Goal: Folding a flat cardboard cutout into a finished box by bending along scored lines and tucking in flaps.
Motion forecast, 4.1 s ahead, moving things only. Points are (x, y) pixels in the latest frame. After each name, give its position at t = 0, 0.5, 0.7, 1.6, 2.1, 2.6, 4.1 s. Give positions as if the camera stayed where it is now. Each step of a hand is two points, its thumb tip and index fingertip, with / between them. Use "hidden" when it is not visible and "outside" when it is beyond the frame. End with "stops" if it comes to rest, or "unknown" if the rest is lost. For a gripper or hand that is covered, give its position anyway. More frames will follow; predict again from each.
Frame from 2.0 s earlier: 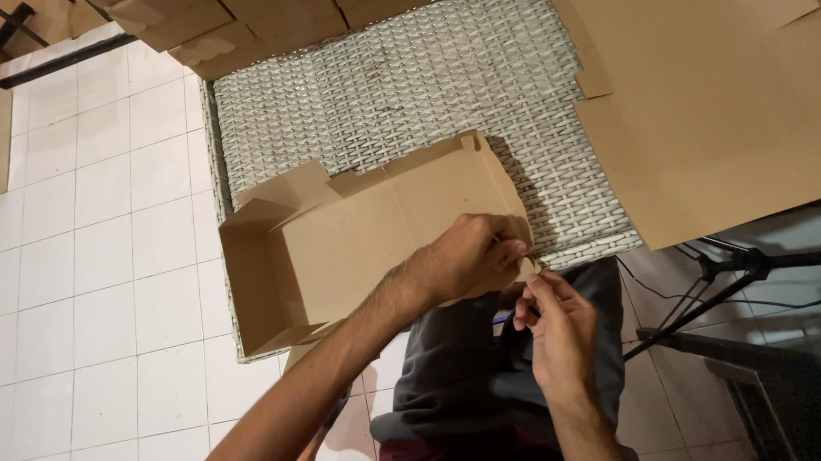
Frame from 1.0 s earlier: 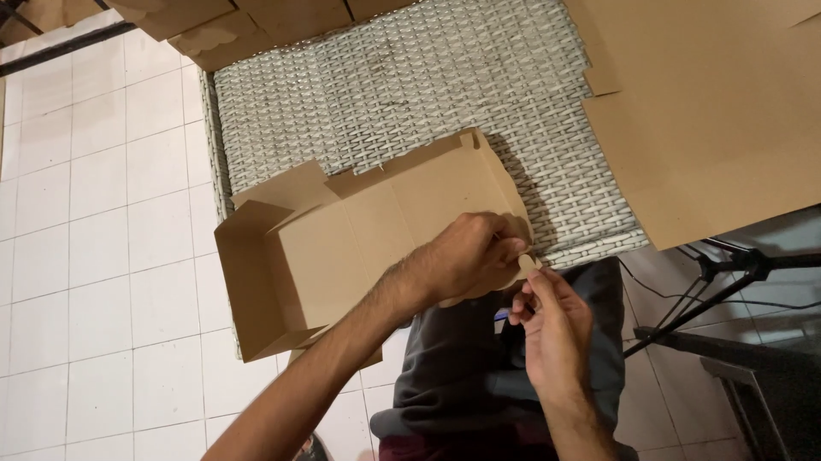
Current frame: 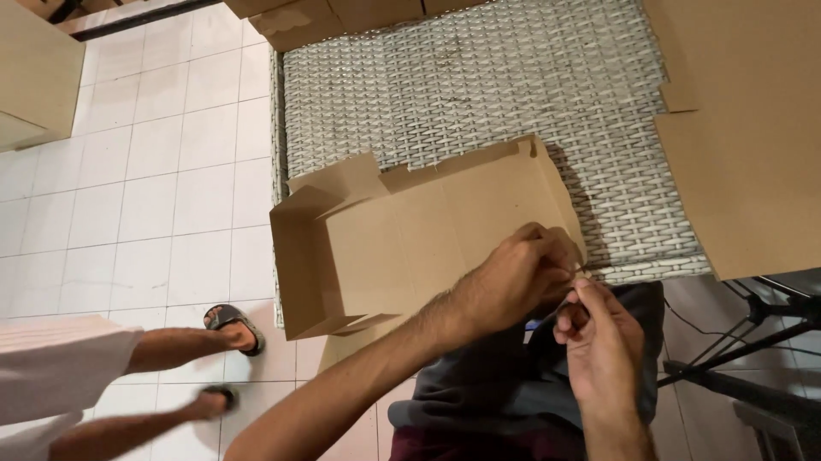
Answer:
brown cardboard box cutout: (426, 238) (418, 252) (420, 255) (413, 250) (411, 248) (416, 245) (415, 222)
left hand: (571, 271)/(567, 274) (563, 287)/(556, 279) (578, 298)/(555, 277) (545, 268)/(539, 271) (543, 267)/(537, 267) (542, 271)/(541, 265) (364, 349)/(358, 337)
right hand: (581, 283)/(574, 279) (598, 289)/(603, 262) (590, 287)/(577, 264) (576, 270)/(567, 265) (575, 267)/(563, 255) (571, 273)/(561, 257) (594, 187)/(594, 162)

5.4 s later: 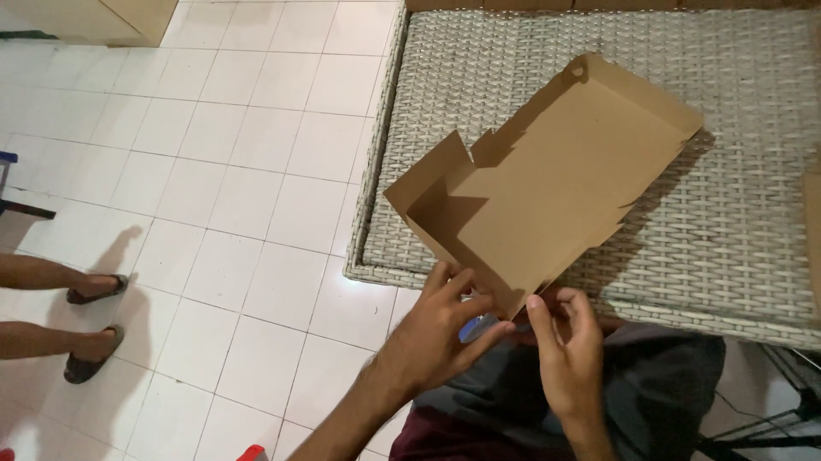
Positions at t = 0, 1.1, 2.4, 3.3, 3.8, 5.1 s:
brown cardboard box cutout: (545, 186) (585, 166) (590, 177) (641, 164) (639, 176) (639, 174)
left hand: (510, 327)/(503, 314) (534, 322)/(535, 312) (526, 289)/(526, 290) (552, 281)/(555, 295) (563, 282)/(568, 290) (569, 284)/(574, 289)
right hand: (535, 301)/(538, 302) (601, 315)/(601, 305) (555, 323)/(549, 331) (566, 315)/(555, 325) (570, 314)/(567, 333) (577, 311)/(570, 327)

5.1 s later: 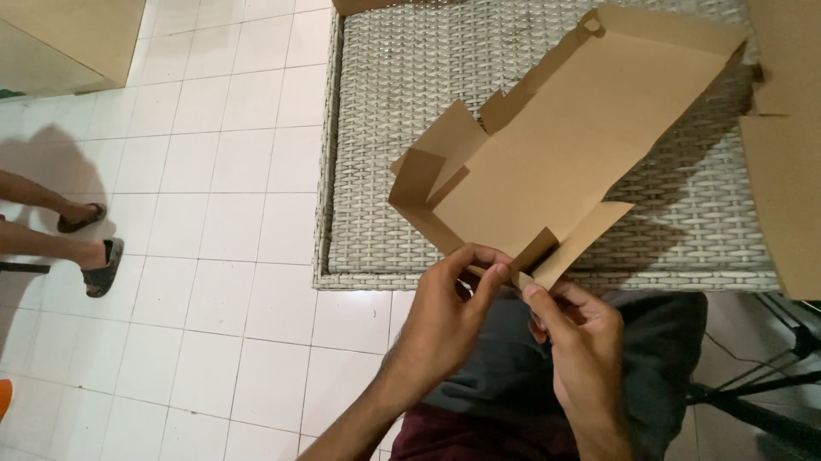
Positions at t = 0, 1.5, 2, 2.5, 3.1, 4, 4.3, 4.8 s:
brown cardboard box cutout: (562, 143) (566, 141) (567, 143) (553, 144) (549, 142) (538, 139) stops
left hand: (505, 263)/(514, 267) (504, 262)/(499, 258) (511, 264)/(518, 255) (521, 271)/(531, 264) (516, 272)/(506, 274) (513, 261)/(513, 260) (516, 264)/(517, 260) (520, 264)/(522, 262)
right hand: (530, 287)/(526, 304) (528, 287)/(523, 275) (531, 287)/(527, 284) (534, 288)/(526, 287) (536, 285)/(531, 295) (535, 279)/(528, 295) (535, 273)/(522, 274) (552, 280)/(546, 272)

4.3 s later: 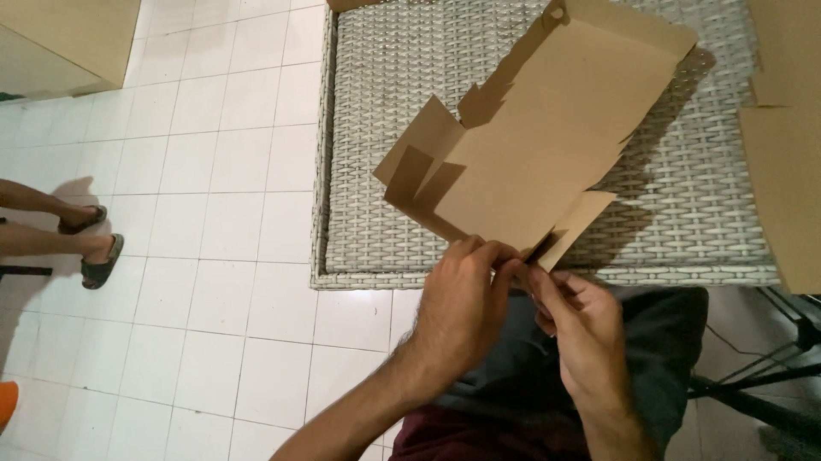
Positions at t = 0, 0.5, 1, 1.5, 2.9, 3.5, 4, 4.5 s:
brown cardboard box cutout: (536, 131) (540, 131) (541, 136) (554, 134) (562, 137) (562, 160) (547, 153) (558, 181)
left hand: (515, 262)/(516, 258) (518, 262)/(521, 260) (494, 275)/(502, 263) (490, 267)/(490, 259) (482, 259)/(474, 238) (421, 209)/(439, 183) (513, 276)/(522, 258) (676, 275)/(680, 272)
right hand: (535, 271)/(521, 271) (552, 278)/(545, 270) (533, 262)/(521, 252) (510, 254)/(506, 252) (529, 260)/(519, 258) (588, 292)/(571, 284) (701, 249)/(747, 201) (617, 311)/(618, 300)

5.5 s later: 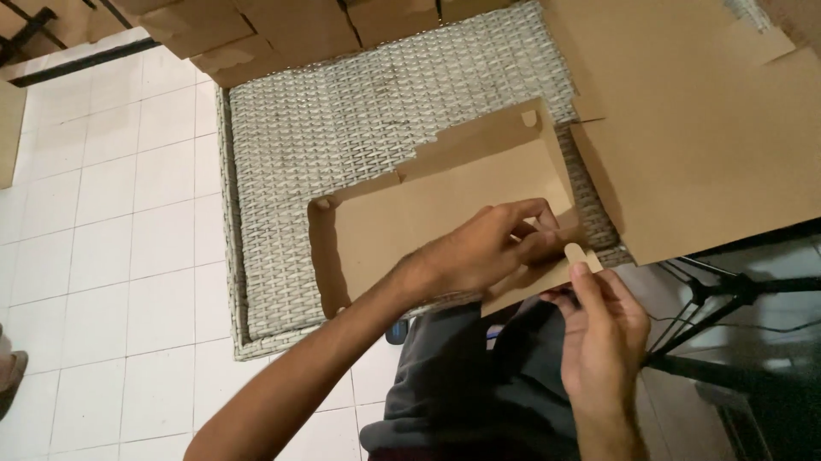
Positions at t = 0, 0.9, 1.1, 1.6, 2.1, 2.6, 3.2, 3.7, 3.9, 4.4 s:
brown cardboard box cutout: (444, 215) (437, 212) (437, 212) (433, 213) (433, 212) (433, 211) (433, 212) (431, 215) (430, 215) (425, 219)
left hand: (558, 234)/(552, 248) (546, 233)/(550, 239) (547, 233)/(549, 242) (541, 229)/(543, 241) (532, 232)/(540, 242) (543, 228)/(541, 246) (536, 230)/(540, 245) (548, 234)/(545, 243) (548, 234)/(544, 244) (544, 239)/(551, 228)
right hand: (578, 266)/(575, 278) (567, 259)/(566, 267) (563, 257)/(563, 256) (564, 258)/(573, 268) (562, 259)/(570, 265) (562, 261)/(569, 266) (562, 261)/(570, 268) (560, 257)/(559, 252) (558, 257)/(563, 261) (556, 247)/(567, 244)

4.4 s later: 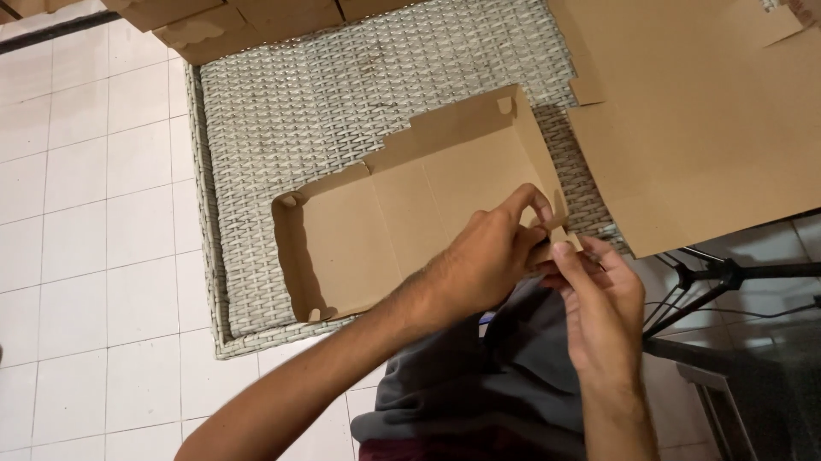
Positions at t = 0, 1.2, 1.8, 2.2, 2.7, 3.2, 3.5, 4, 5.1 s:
brown cardboard box cutout: (416, 211) (408, 212) (396, 206) (397, 208) (395, 205) (391, 212) (388, 217) (377, 228) (366, 222)
left hand: (542, 234)/(549, 222) (558, 250)/(545, 237) (523, 231)/(524, 227) (522, 226)/(526, 219) (516, 235)/(523, 227) (409, 286)/(381, 248) (332, 292)/(288, 262) (309, 280)/(227, 266) (231, 179)/(240, 198)
right hand: (554, 241)/(566, 238) (558, 239)/(565, 225) (552, 232)/(548, 219) (551, 234)/(547, 218) (544, 245)/(541, 225) (515, 288)/(511, 270) (525, 281)/(510, 258) (536, 293)/(518, 285) (426, 196)/(451, 113)

